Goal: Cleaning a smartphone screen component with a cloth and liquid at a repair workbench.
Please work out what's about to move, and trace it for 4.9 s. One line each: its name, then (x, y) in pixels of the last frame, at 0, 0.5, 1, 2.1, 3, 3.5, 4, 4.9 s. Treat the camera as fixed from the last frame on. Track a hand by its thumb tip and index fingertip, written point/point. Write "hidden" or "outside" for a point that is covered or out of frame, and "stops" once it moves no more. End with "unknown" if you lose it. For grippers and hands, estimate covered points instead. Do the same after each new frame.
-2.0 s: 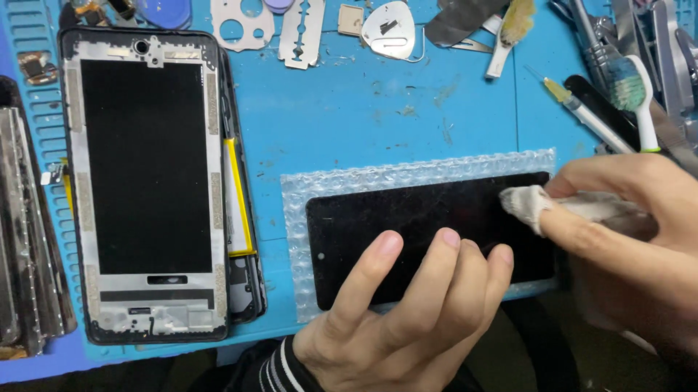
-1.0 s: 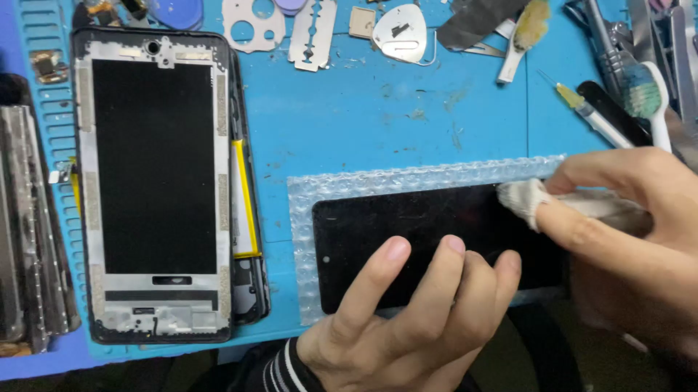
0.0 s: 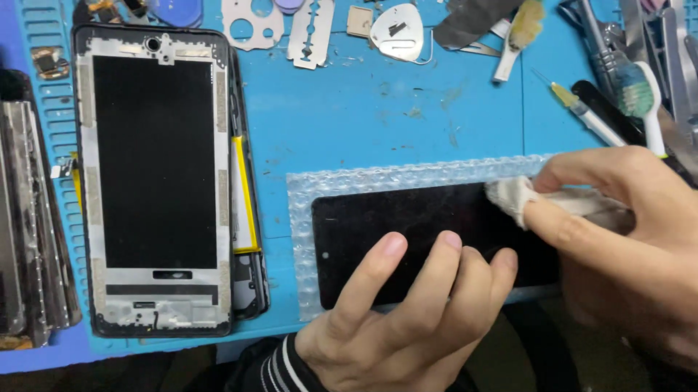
white cleaning cloth: (548, 201) (532, 209) (531, 224) (513, 223) (548, 227) (507, 234) (493, 227) (535, 237)
left hand: (482, 272)/(510, 251) (477, 276)/(507, 250) (487, 294)/(514, 261) (486, 302)/(516, 266) (437, 320)/(450, 318) (439, 310)/(452, 299) (437, 302)/(443, 302) (441, 299)/(446, 305)
right hand: (557, 251)/(527, 212) (556, 254)/(516, 217) (559, 272)/(513, 228) (562, 270)/(506, 229) (533, 270)/(525, 231) (526, 287)/(487, 234) (543, 283)/(486, 237) (524, 264)/(492, 237)

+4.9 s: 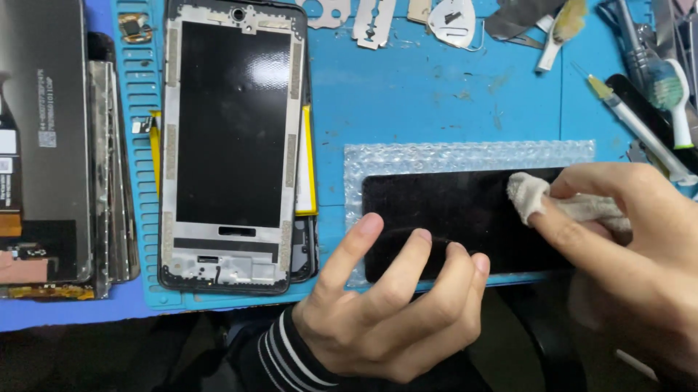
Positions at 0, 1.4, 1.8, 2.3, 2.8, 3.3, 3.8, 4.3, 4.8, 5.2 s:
white cleaning cloth: (560, 206) (530, 208) (507, 199) (506, 197) (531, 200) (530, 205) (539, 198) (524, 199) (511, 193) (542, 210)
left hand: (472, 258)/(478, 260) (472, 264)/(477, 263) (474, 264)/(478, 265) (474, 267)/(479, 266) (475, 271)/(484, 261) (473, 264)/(475, 267) (479, 268)/(475, 273) (477, 268)/(471, 274) stops
right hand: (548, 234)/(518, 205) (561, 250)/(505, 209) (568, 241)/(509, 203) (566, 241)/(505, 195) (543, 234)/(513, 206) (545, 232)/(507, 207) (546, 240)/(513, 202) (557, 246)/(492, 201) (560, 259)/(500, 197) (553, 257)/(497, 210)

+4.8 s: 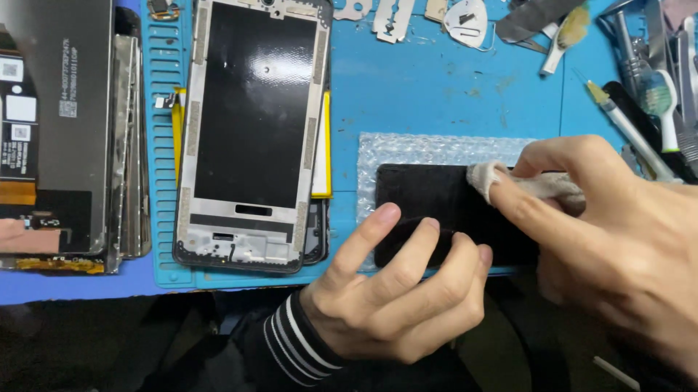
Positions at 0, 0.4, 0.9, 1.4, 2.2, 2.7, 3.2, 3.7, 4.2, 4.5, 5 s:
white cleaning cloth: (520, 186) (550, 202) (532, 194) (533, 192) (498, 199) (522, 192) (533, 196) (540, 199) (540, 198) (516, 191) (508, 193)
left hand: (484, 251)/(479, 255) (482, 256)/(481, 258) (479, 258)/(481, 255) (477, 270)/(477, 268) (473, 267)/(468, 275) (474, 267)/(470, 278) (472, 263)/(467, 278) (468, 261)/(462, 279) (468, 264)/(464, 280) stops
right hand: (565, 252)/(510, 188) (560, 249)/(508, 201) (570, 241)/(504, 195) (572, 245)/(509, 200) (546, 240)/(479, 191) (547, 241)/(504, 189) (550, 258)/(500, 196) (514, 210)/(542, 182) (528, 243)/(499, 195) (536, 245)/(496, 198) (545, 243)/(492, 195)

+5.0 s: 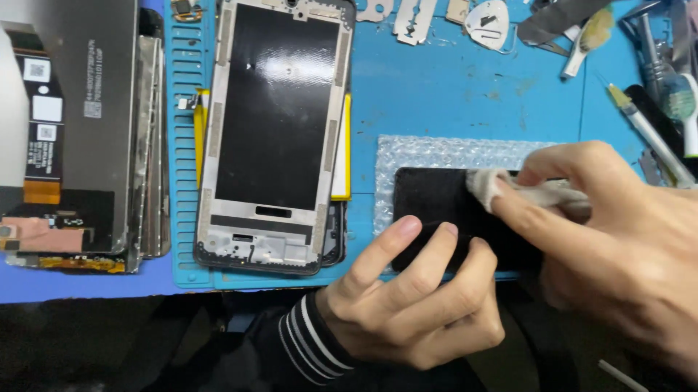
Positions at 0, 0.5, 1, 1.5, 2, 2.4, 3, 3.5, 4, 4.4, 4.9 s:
white cleaning cloth: (523, 193) (521, 192) (513, 208) (498, 211) (517, 231) (552, 227) (541, 217) (560, 208) (560, 208) (536, 207) (549, 206)
left hand: (488, 265)/(482, 280) (489, 266)/(485, 282) (489, 271)/(485, 282) (493, 279)/(487, 284) (483, 283)/(506, 277) (462, 297)/(489, 296) (440, 267)/(452, 267) (440, 262)/(448, 269) (437, 262)/(441, 275) stops
right hand: (560, 243)/(507, 194) (568, 233)/(506, 192) (573, 257)/(508, 203) (560, 257)/(493, 205) (560, 272)/(508, 225) (588, 288)/(522, 230) (551, 256)/(519, 230) (530, 216)/(549, 228) (527, 217)/(549, 241) (537, 236)/(529, 219) (542, 236)/(525, 227)

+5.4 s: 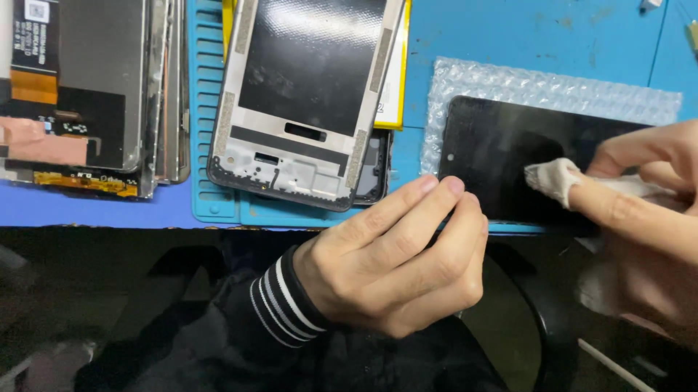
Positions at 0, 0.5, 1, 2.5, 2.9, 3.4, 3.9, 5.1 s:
white cleaning cloth: (594, 184) (592, 187) (578, 177) (530, 173) (572, 166) (558, 156) (538, 151) (558, 168)
right hand: (578, 233)/(547, 181) (568, 206)/(563, 208) (549, 198)/(560, 219) (580, 250)/(515, 163) (546, 206)/(517, 171) (553, 200)/(525, 161) (571, 233)/(511, 162) (579, 230)/(517, 163)

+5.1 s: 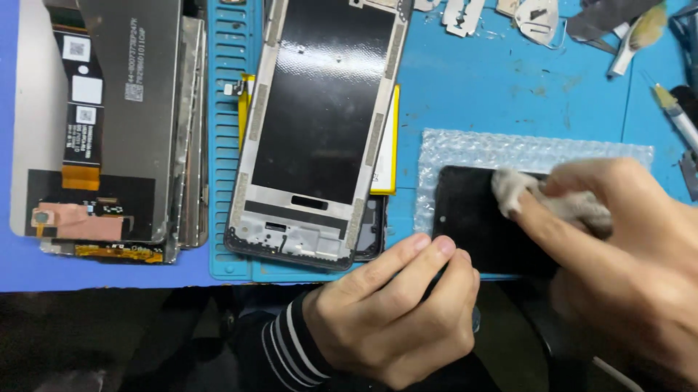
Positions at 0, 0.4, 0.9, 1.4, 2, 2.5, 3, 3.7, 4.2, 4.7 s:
white cleaning cloth: (546, 200) (528, 217) (545, 212) (555, 203) (518, 191) (540, 193) (560, 189) (514, 187) (490, 202) (494, 202)
left hand: (466, 271)/(468, 285) (464, 269)/(467, 281) (466, 274)/(468, 283) (462, 270)/(463, 283) (463, 270)/(464, 281) (459, 271)/(465, 286) (457, 269)/(460, 287) (453, 264)/(452, 282) (454, 271)/(453, 288) (453, 277)/(451, 289)
right hand: (572, 257)/(507, 198) (554, 265)/(501, 213) (568, 266)/(509, 208) (574, 263)/(511, 202) (564, 248)/(492, 187) (573, 237)/(512, 188) (556, 215)/(513, 184) (543, 214)/(491, 185) (542, 250)/(475, 197) (538, 235)/(471, 196)

